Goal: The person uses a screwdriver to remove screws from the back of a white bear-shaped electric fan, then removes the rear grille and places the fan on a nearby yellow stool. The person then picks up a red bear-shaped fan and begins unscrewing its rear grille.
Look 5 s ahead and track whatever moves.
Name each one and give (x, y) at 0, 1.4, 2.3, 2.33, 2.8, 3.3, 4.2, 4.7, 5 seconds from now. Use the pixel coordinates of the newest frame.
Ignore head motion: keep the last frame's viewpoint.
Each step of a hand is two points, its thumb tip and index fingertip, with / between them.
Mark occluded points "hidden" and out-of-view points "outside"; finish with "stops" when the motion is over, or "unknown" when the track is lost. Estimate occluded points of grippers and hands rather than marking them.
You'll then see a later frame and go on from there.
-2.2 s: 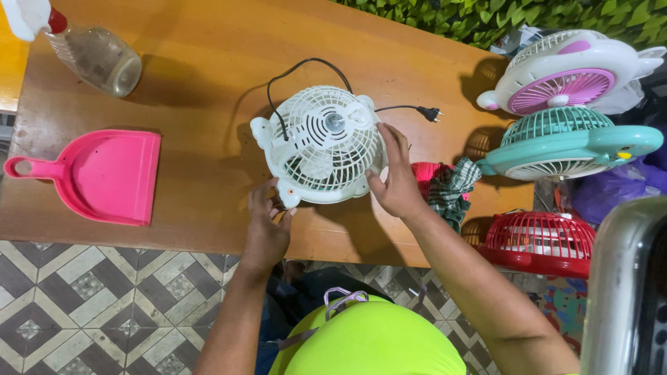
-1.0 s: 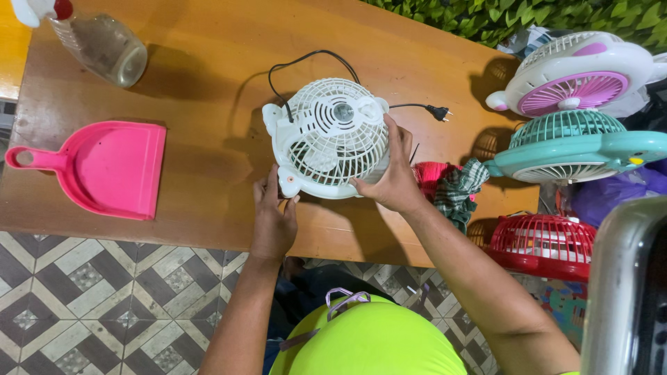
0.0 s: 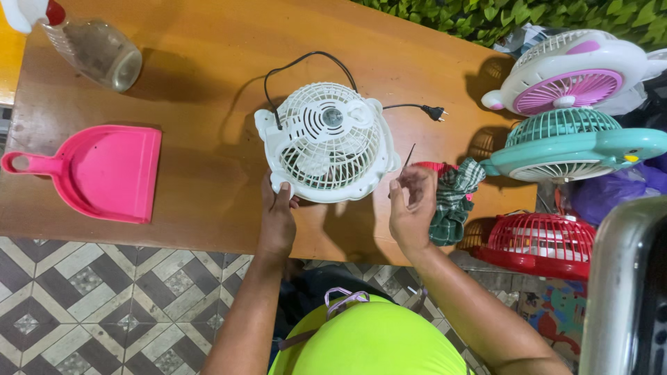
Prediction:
white bear-shaped electric fan: (327, 143) (320, 136) stops
left hand: (285, 184)/(277, 167) (284, 184)/(284, 173) (300, 199)/(296, 188) (299, 199)/(295, 188) (295, 199)/(290, 185) (265, 201)/(253, 191) (290, 204)/(287, 197) (300, 206)/(301, 197) (299, 201)/(298, 197)
right hand: (392, 181)/(405, 169) (367, 169)/(356, 158) (369, 153)/(362, 147) stops

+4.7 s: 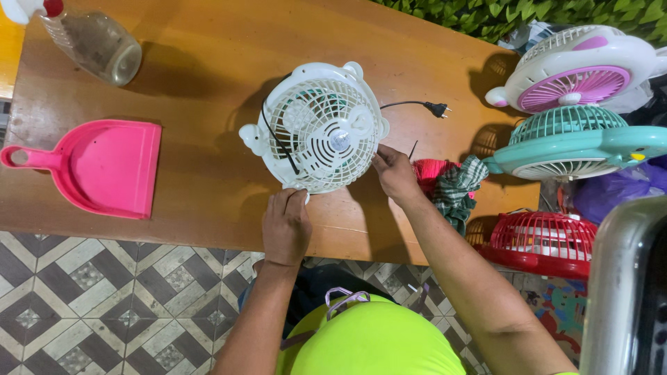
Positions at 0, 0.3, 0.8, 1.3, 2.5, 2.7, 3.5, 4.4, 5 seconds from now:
yellow and black screwdriver: (411, 154) (411, 154) (411, 154) (411, 154) (411, 154) (411, 154) (416, 168) (338, 194) (329, 198)
left hand: (303, 202)/(304, 192) (302, 197)/(300, 192) (302, 199)/(301, 196) (302, 196)/(300, 194) (305, 190)/(294, 187) (303, 190)/(294, 186) (314, 193)/(311, 187) stops
right hand: (370, 154)/(364, 148) (370, 154)/(364, 148) (370, 153)/(364, 147) (370, 152)/(364, 147) (370, 146)/(364, 140) (368, 145)/(362, 136) (427, 184)/(431, 178) (350, 200)/(351, 187) (331, 204)/(347, 204)

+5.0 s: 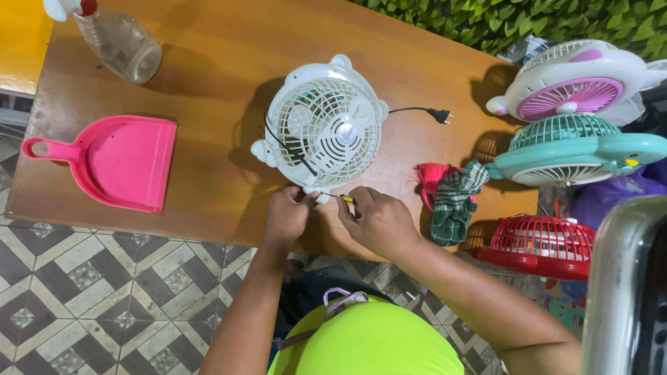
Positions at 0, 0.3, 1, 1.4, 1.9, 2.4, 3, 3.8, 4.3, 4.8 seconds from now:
white bear-shaped electric fan: (323, 127) (325, 127) (321, 127) (323, 127) (324, 127) (324, 129) (320, 127) (321, 122) (310, 132) (309, 134)
yellow and black screwdriver: (340, 197) (343, 201) (331, 193) (332, 193) (337, 197) (338, 197) (327, 208) (207, 181) stops
green plaid cloth: (456, 201) (456, 201) (456, 201) (456, 201) (456, 201) (456, 201) (456, 201) (456, 201) (465, 185) (289, 118)
left hand: (318, 193)/(315, 195) (319, 193)/(314, 193) (315, 193)/(312, 195) (316, 195)/(312, 196) (318, 196)/(312, 196) (316, 196)/(314, 196) (314, 197)/(310, 194) (326, 194)/(313, 189) (284, 184)/(271, 169) (281, 176)/(278, 161)
right hand: (340, 204)/(355, 205) (341, 202)/(366, 210) (336, 203)/(357, 201) (337, 204)/(356, 202) (344, 205)/(363, 206) (338, 207)/(351, 195) (336, 218)/(357, 218) (289, 187)/(293, 179) (465, 186)/(476, 180) (290, 127)/(281, 95)

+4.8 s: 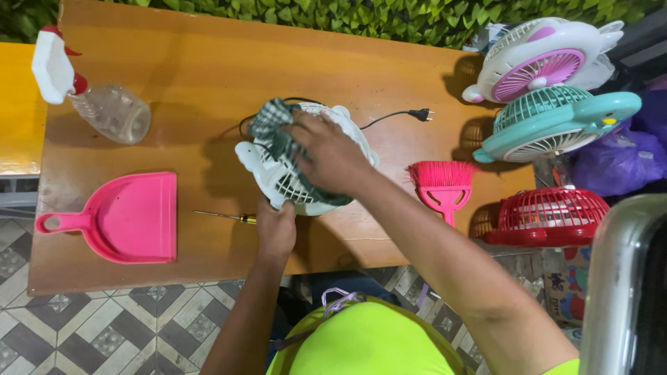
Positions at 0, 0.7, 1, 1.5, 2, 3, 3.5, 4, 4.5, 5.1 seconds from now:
white bear-shaped electric fan: (310, 158) (314, 169) (324, 166) (321, 167) (317, 172) (314, 180) (259, 105) (277, 129) (360, 210) (335, 179)
green plaid cloth: (294, 148) (364, 183) (317, 151) (361, 129) (305, 150) (410, 139) (371, 210) stops
left hand: (291, 201)/(286, 188) (283, 200)/(282, 200) (288, 199)/(288, 195) (273, 186)/(290, 203) (272, 187)/(284, 198) (253, 201)/(272, 208) (197, 159)/(229, 160) (231, 165)/(249, 173) (277, 215)/(297, 224) (242, 215)/(271, 230)
right hand: (295, 156)/(282, 129) (370, 175)/(374, 165) (308, 176)/(296, 151) (367, 142)/(369, 127) (292, 168)/(260, 148) (366, 142)/(356, 123) (340, 190)/(343, 185) (362, 150)/(357, 143) (361, 110)/(353, 103) (337, 173)/(327, 162)

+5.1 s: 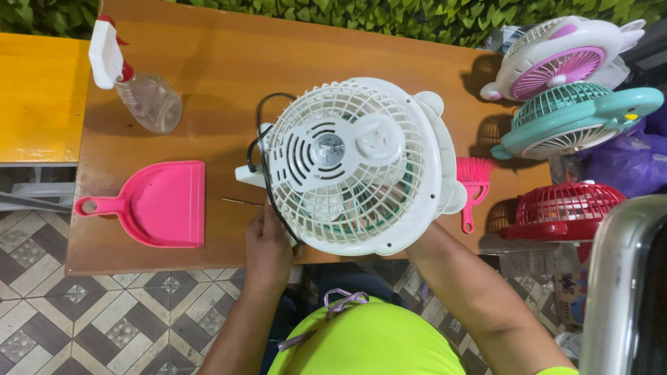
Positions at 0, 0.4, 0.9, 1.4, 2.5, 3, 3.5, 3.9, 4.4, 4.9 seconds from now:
white bear-shaped electric fan: (359, 166) (331, 146) (308, 146) (268, 148) (89, 118) (4, 104) outside outside outside outside
left hand: (270, 197)/(297, 213) (257, 192)/(284, 199) (250, 217)/(275, 212) (234, 260)/(258, 245) outside outside outside outside outside outside
right hand: (359, 162)/(348, 152) (357, 196)/(335, 181) (356, 210)/(327, 194) (332, 211)/(307, 200) (53, 232)/(32, 216) outside outside outside outside outside

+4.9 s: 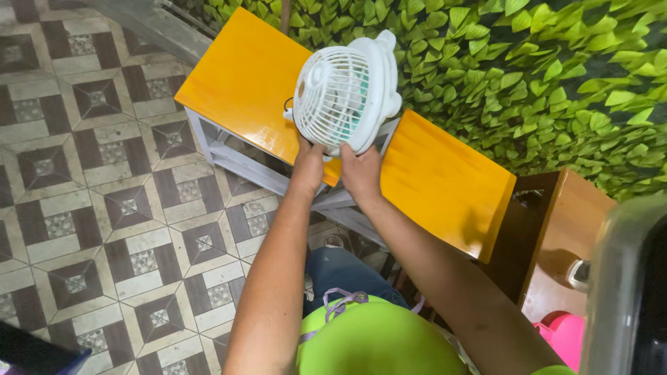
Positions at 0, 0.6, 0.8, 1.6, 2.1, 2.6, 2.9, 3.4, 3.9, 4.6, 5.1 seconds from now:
white bear-shaped electric fan: (345, 97) (339, 80) (334, 79) (324, 74) (323, 78) (326, 80) (326, 80) (326, 80) (326, 80) hidden hidden
left hand: (323, 142)/(313, 123) (340, 107)/(300, 79) (344, 117)/(304, 75) (325, 111)/(307, 80) (325, 115)/(301, 87) (330, 136)/(299, 102) (343, 148)/(321, 104) (401, 193)/(391, 157) (493, 309)/(505, 252) outside outside
right hand: (344, 142)/(345, 135) (336, 115)/(329, 105) (325, 119)/(327, 104) (330, 145)/(338, 126) (339, 151)/(350, 129) (370, 143)/(401, 103) (402, 147)/(441, 103) (470, 209)/(502, 190) (559, 370)/(638, 365) outside outside

